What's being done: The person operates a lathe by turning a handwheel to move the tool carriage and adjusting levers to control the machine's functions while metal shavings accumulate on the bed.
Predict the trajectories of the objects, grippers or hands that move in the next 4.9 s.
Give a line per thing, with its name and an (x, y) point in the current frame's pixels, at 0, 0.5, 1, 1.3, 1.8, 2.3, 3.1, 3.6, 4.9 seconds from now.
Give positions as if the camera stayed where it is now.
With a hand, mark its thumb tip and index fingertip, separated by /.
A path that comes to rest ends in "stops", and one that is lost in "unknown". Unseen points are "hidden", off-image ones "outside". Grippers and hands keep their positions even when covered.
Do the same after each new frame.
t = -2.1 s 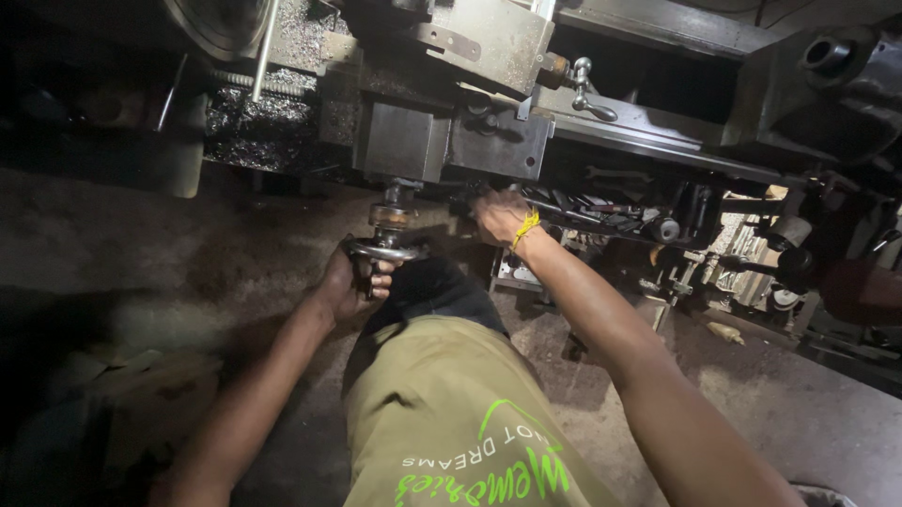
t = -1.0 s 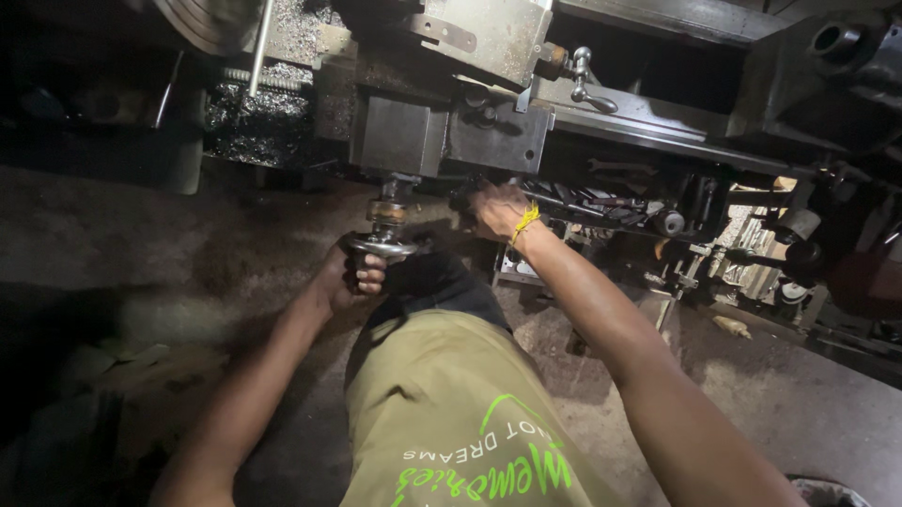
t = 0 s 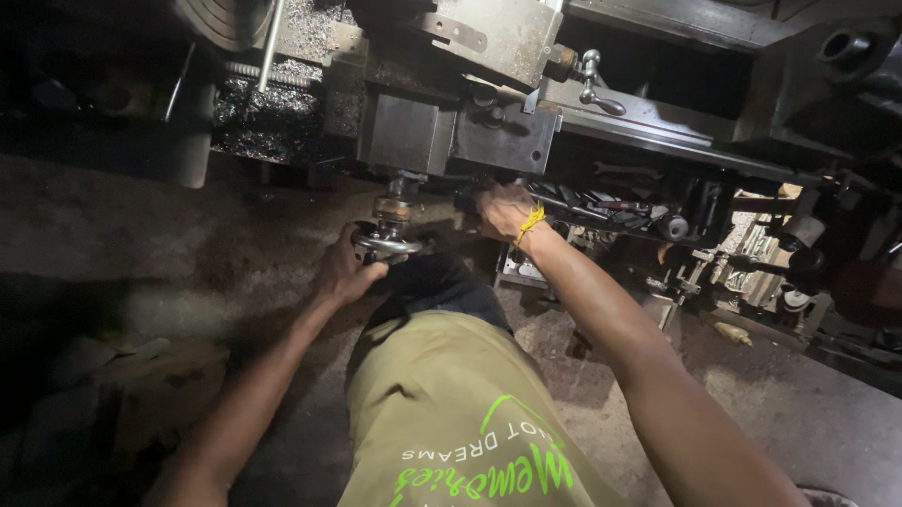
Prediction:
left hand: (384, 272)/(361, 226) (381, 272)/(367, 229) (379, 271)/(374, 230) (377, 271)/(377, 234) (377, 270)/(381, 236) (373, 268)/(382, 236) (374, 271)/(388, 230) (372, 270)/(390, 231) (374, 265)/(395, 244)

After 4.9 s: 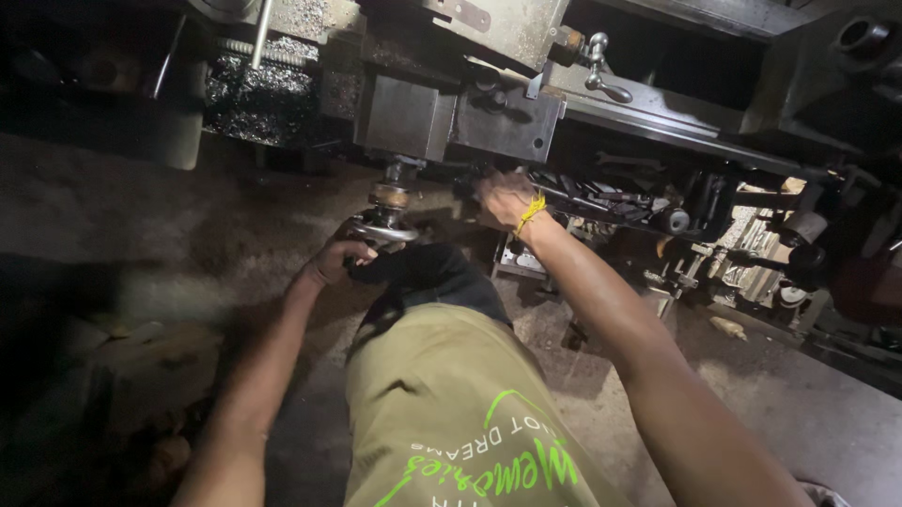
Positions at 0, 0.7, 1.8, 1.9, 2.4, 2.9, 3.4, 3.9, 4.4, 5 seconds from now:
left hand: (370, 253)/(392, 232) (406, 244)/(418, 249) (438, 245)/(433, 239) (431, 234)/(425, 231) (437, 246)/(421, 246) (378, 238)/(369, 214) (405, 231)/(401, 224) (428, 245)/(422, 237) (386, 235)/(365, 212) (384, 235)/(372, 214)

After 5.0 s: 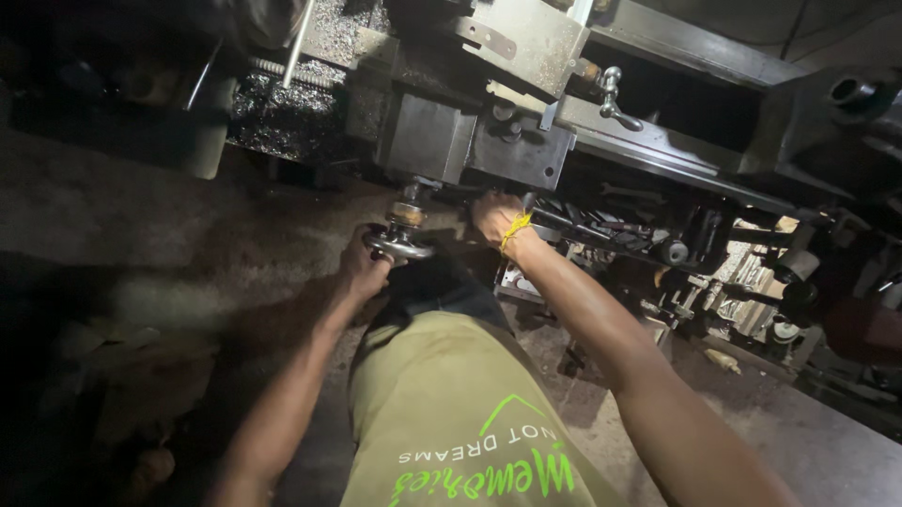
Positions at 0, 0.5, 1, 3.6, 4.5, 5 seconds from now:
left hand: (392, 252)/(381, 231) (384, 263)/(393, 247) (385, 263)/(397, 255) unknown
right hand: (483, 215)/(485, 214) (486, 219)/(487, 216) (482, 220)/(482, 216) (437, 202)/(440, 200) (464, 218)/(466, 214) (481, 221)/(480, 221)

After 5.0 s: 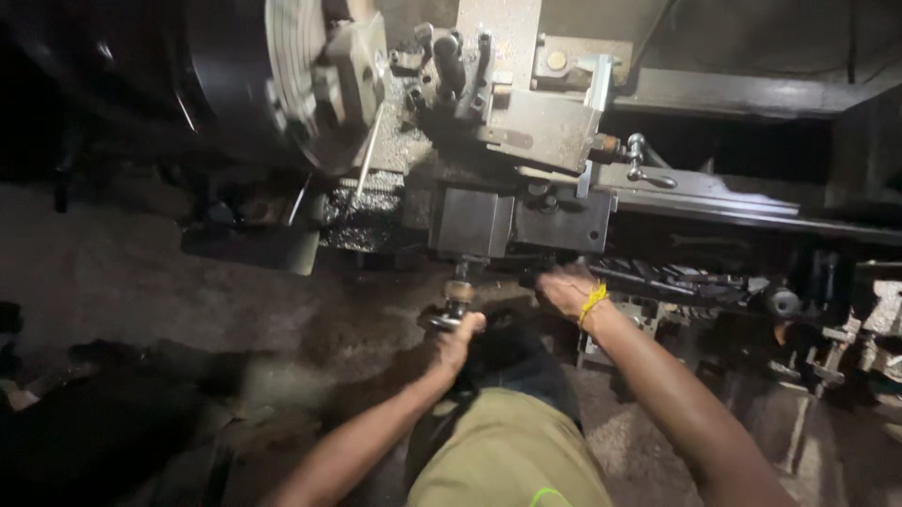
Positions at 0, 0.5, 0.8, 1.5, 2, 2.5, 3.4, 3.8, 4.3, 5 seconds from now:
left hand: (477, 318)/(465, 323) (467, 319)/(467, 320) (459, 330)/(467, 324) (446, 336)/(471, 339) (441, 325)/(478, 325) (459, 339)/(466, 346) (442, 327)/(479, 336) (439, 328)/(477, 338) (434, 326)/(477, 339) (412, 327)/(469, 345)
right hand: (549, 287)/(548, 287) (548, 290)/(548, 288) (549, 300)/(549, 299) (553, 308)/(548, 299) stops

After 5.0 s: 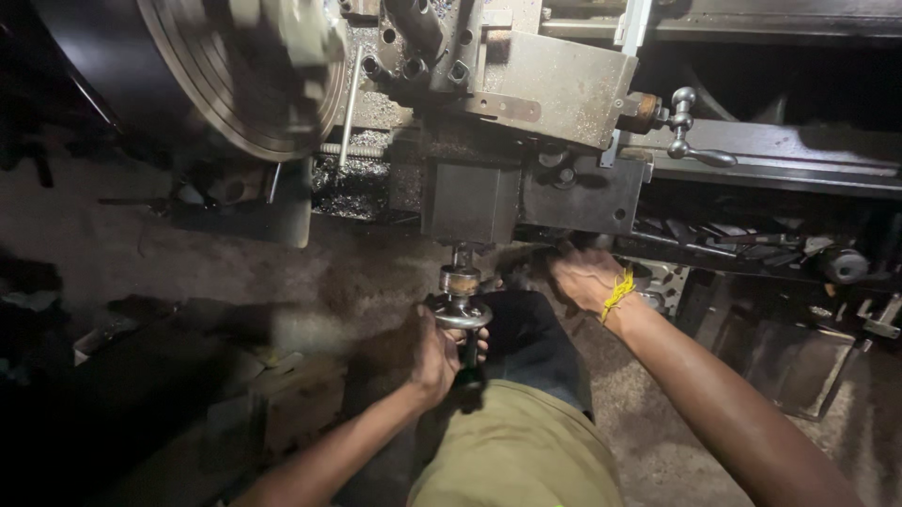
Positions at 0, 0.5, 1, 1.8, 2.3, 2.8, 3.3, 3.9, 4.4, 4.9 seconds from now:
shiny metal cross-slide handwheel: (458, 313) (456, 311) (457, 312) (458, 304) (465, 297) (461, 292) (458, 295) (449, 299) (450, 294) (435, 300)
left hand: (415, 309)/(478, 321) (417, 301)/(473, 325) (426, 300)/(463, 324) (433, 289)/(461, 311) (444, 295)/(463, 301) (456, 316)/(454, 290) (452, 317)/(451, 316) (443, 323)/(437, 325) (432, 304)/(427, 281) (430, 303)/(427, 306)
right hand: (567, 274)/(562, 265) (565, 273)/(558, 262) (566, 275)/(562, 267) (563, 264)/(562, 259) (569, 254)/(569, 251) (569, 253)/(568, 248) (565, 265)/(567, 259) (560, 256)/(562, 253) (565, 257)/(570, 255) (551, 260)/(549, 251)

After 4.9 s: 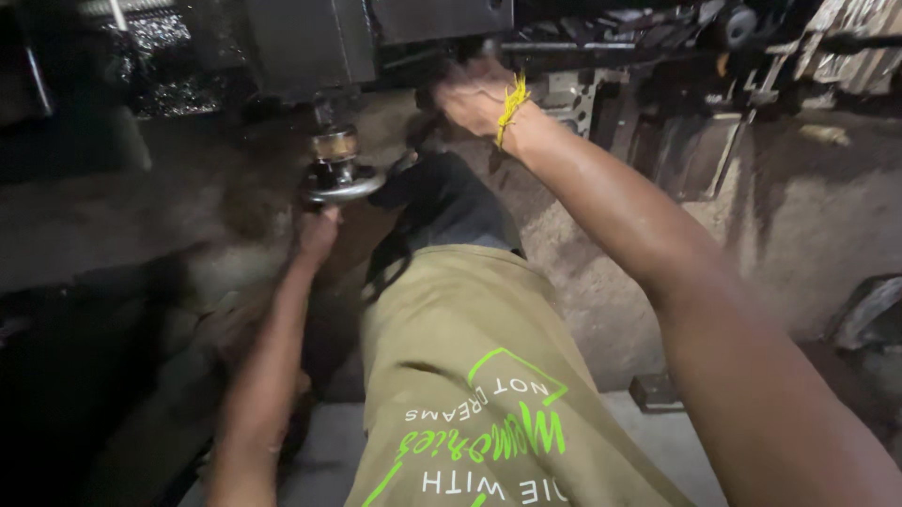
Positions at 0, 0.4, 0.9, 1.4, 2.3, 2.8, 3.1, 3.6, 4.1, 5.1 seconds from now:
shiny metal cross-slide handwheel: (342, 187) (346, 185) (370, 177) (380, 184) (375, 177) (372, 164) (364, 159) (365, 162) stops
left hand: (338, 192)/(337, 197) (343, 204)/(359, 191) (376, 189)/(380, 186) (390, 200)/(393, 192) (379, 177)/(389, 166) (346, 155)/(376, 148) (385, 145)/(383, 145) (360, 148)/(385, 148) (354, 161)/(385, 154) (347, 166)/(392, 158)
right hand: (449, 104)/(445, 94) (450, 104)/(454, 103) (474, 104)/(479, 104) (479, 112)/(466, 93) (481, 98)/(482, 89) (474, 83)/(471, 73) (468, 72)/(465, 66) (465, 76)/(464, 71) (459, 79)/(456, 70) (467, 77)/(463, 68)

